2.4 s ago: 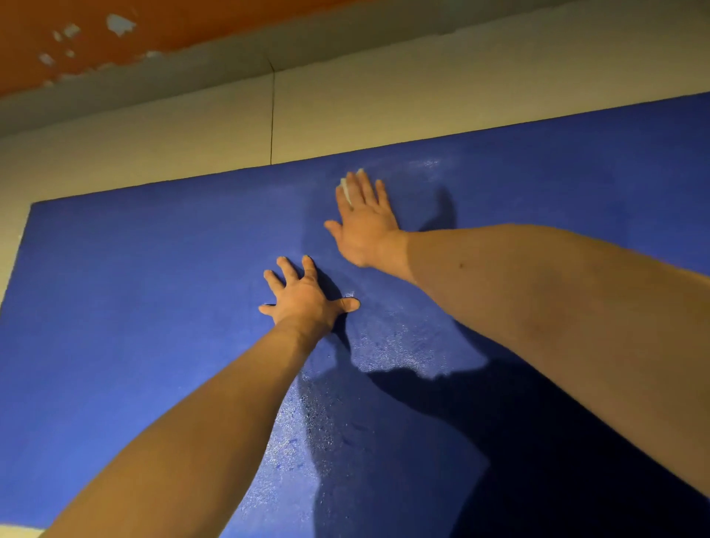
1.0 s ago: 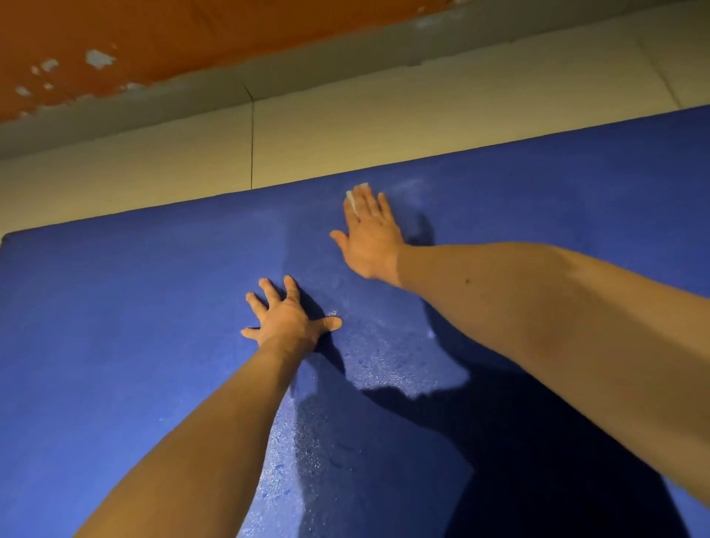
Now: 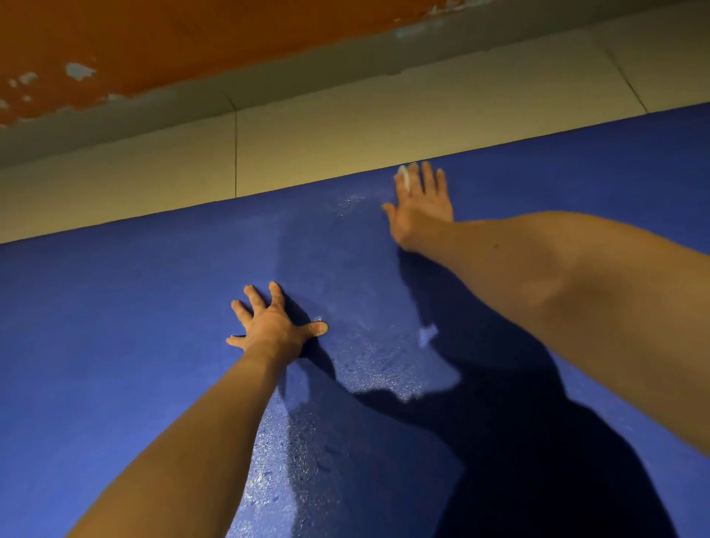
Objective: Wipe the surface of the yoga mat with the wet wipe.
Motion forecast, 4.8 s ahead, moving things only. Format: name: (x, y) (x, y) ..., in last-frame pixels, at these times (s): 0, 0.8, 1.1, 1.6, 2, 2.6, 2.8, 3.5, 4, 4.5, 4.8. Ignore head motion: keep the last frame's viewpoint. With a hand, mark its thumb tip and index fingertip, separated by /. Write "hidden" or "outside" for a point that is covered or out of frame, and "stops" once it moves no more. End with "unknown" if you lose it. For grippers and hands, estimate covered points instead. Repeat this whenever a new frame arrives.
white wet wipe: (405, 177) (410, 170) (362, 190) (419, 173) (406, 201) (389, 244) (442, 216) (424, 267) (406, 367) (460, 516) (470, 531)
left hand: (328, 325)/(272, 281) (330, 324)/(274, 282) (330, 323)/(274, 280) (330, 324)/(273, 280) (329, 325)/(272, 281) (325, 322)/(273, 290) (325, 326)/(282, 297) (349, 362)/(314, 321) (378, 408)/(354, 364) outside/(425, 475) outside
right hand: (386, 203)/(404, 171) (385, 192)/(406, 164) (345, 221)/(363, 188) (395, 200)/(419, 171) (394, 230)/(405, 194) (388, 278)/(390, 240) (425, 245)/(443, 211) (410, 304)/(424, 267) (417, 378)/(398, 358) (446, 525)/(433, 534) (455, 530)/(442, 524)

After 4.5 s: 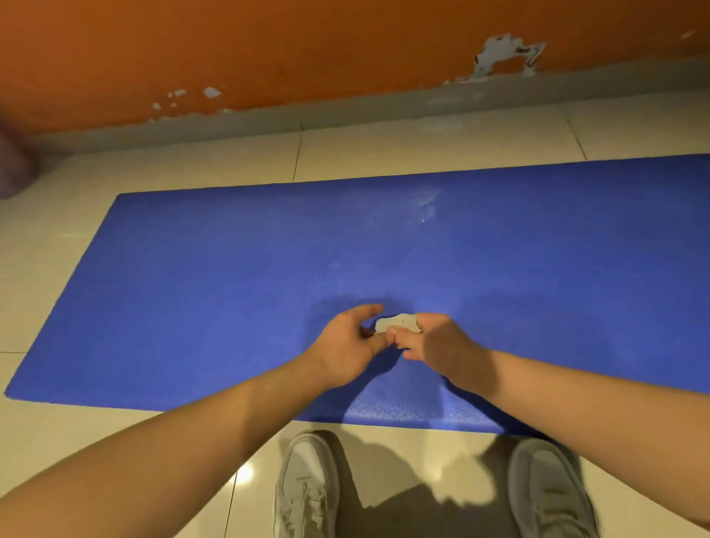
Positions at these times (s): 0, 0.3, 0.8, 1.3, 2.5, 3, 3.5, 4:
white wet wipe: (397, 324) (403, 343) (398, 355) (402, 360) (396, 336) (409, 279) (388, 249) (387, 241)
left hand: (395, 334)/(383, 309) (394, 353)/(394, 346) (386, 355)/(386, 362) (383, 361)/(385, 366) (392, 339)/(387, 340) (369, 303)/(365, 292) (372, 315)/(349, 265) (373, 313)/(350, 264)
right hand: (389, 331)/(381, 331) (395, 343)/(389, 345) (404, 353)/(402, 355) (400, 357)/(399, 347) (401, 338)/(397, 329) (413, 294)/(414, 298) (375, 281)/(377, 253) (373, 265)/(374, 240)

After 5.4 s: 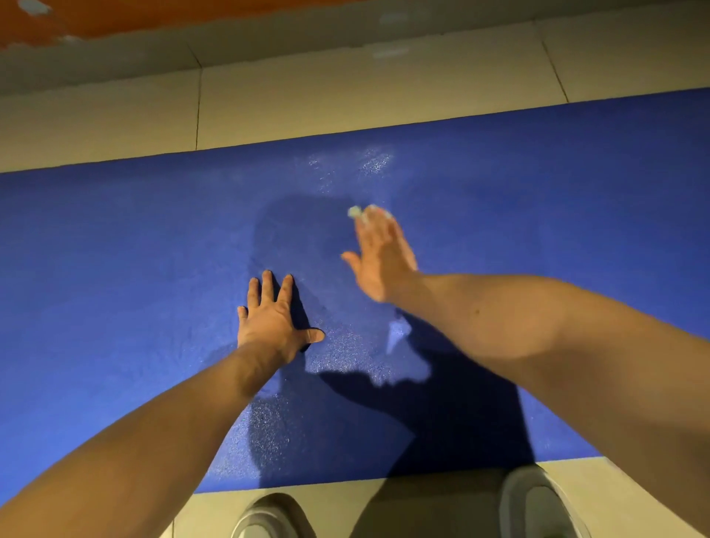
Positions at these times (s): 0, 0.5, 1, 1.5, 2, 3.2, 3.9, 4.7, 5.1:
white wet wipe: (367, 216) (329, 268) (338, 291) (387, 274) (423, 277) (420, 338) (461, 375) (435, 420) (480, 346)
left hand: (324, 331)/(284, 272) (320, 332)/(283, 285) (316, 349)/(283, 302) (314, 370)/(286, 320) (317, 390)/(293, 336) (320, 428)/(305, 368) (326, 439)/(316, 379) (368, 437)/(360, 380) (367, 398)/(354, 342)
right hand: (348, 254)/(362, 212) (322, 317)/(326, 268) (322, 340)/(333, 291) (355, 319)/(377, 272) (392, 315)/(415, 270) (401, 390)/(419, 339) (431, 427)/(454, 372) (409, 487)/(431, 419) (459, 400)/(476, 350)

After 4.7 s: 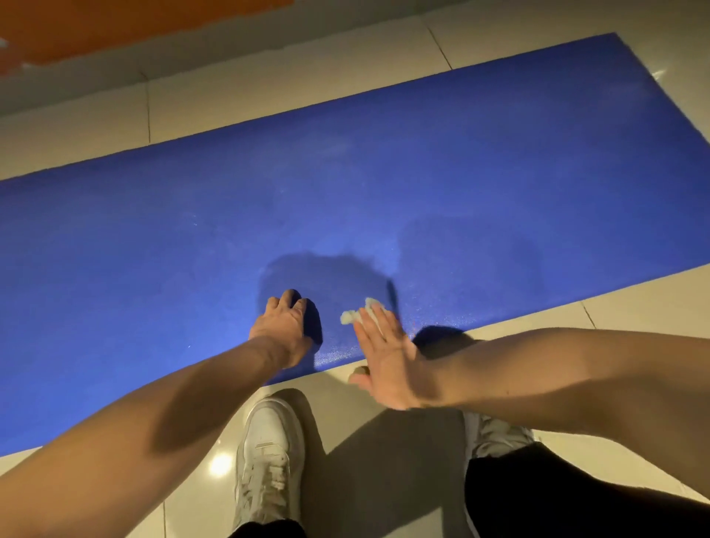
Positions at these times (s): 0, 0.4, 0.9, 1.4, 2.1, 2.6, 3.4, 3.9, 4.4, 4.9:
white wet wipe: (362, 314) (393, 256) (363, 244) (341, 242) (364, 183) (359, 168) (343, 152) (358, 126) (354, 112) (337, 100)
left hand: (312, 338)/(303, 299) (309, 311)/(295, 271) (307, 295)/(289, 266) (306, 282)/(285, 245) (307, 275)/(284, 233) (296, 258)/(272, 226) (290, 232)/(266, 207) (294, 210)/(269, 188) (297, 194)/(270, 171) (298, 197)/(272, 167)
right hand: (347, 368)/(359, 315) (382, 300)/(393, 262) (359, 284)/(363, 244) (340, 284)/(344, 245) (346, 220)/(364, 189) (346, 205)/(353, 169) (318, 185)/(339, 154) (333, 155)/(354, 130) (337, 140)/(357, 114) (322, 127)/(337, 102)

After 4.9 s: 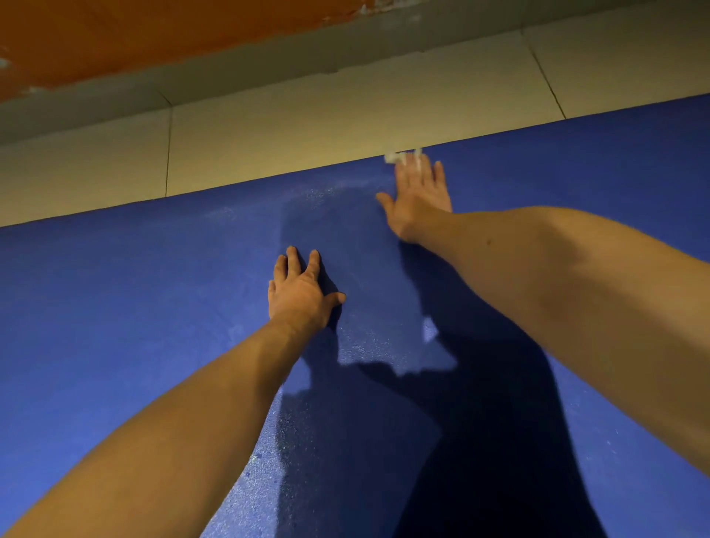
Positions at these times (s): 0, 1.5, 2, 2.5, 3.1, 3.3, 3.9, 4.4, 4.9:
white wet wipe: (405, 159) (418, 168) (451, 183) (489, 186) (481, 224) (423, 273) (443, 303) (499, 303) (526, 321)
left hand: (342, 291)/(310, 246) (343, 290)/(312, 245) (345, 289)/(317, 260) (361, 324)/(332, 283) (374, 361)/(350, 311) (376, 371)/(351, 318) (381, 408)/(361, 348) (390, 440)/(373, 374) (391, 462)/(377, 393)
right hand: (381, 194)/(404, 159) (391, 207)/(419, 173) (414, 222)/(446, 189) (456, 222)/(491, 190) (450, 266)/(483, 229) (398, 323)/(424, 277) (412, 358)/(440, 307) (455, 352)/(494, 308) (490, 372)/(524, 323)

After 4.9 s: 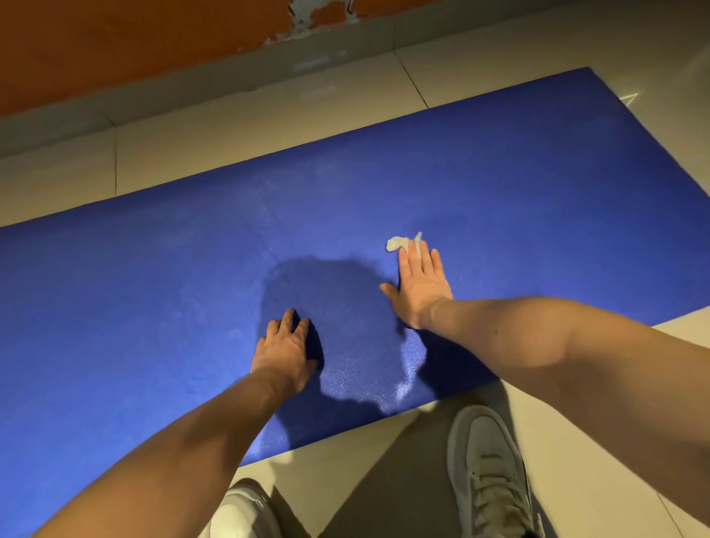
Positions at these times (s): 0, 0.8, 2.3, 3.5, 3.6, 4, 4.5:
white wet wipe: (404, 243) (383, 291) (366, 370) (406, 329) (420, 323) (441, 326) (417, 324)
left hand: (317, 358)/(303, 312) (326, 375)/(312, 328) (349, 390)/(342, 351) (377, 355)/(379, 342) (376, 360)/(373, 338) (376, 388)/(367, 364) (360, 376)/(365, 347)
right hand: (384, 284)/(405, 246) (358, 338)/(386, 293) (374, 424)/(367, 369) (407, 336)/(408, 327) (428, 322)/(432, 315) (449, 317)/(450, 321) (429, 320)/(422, 326)

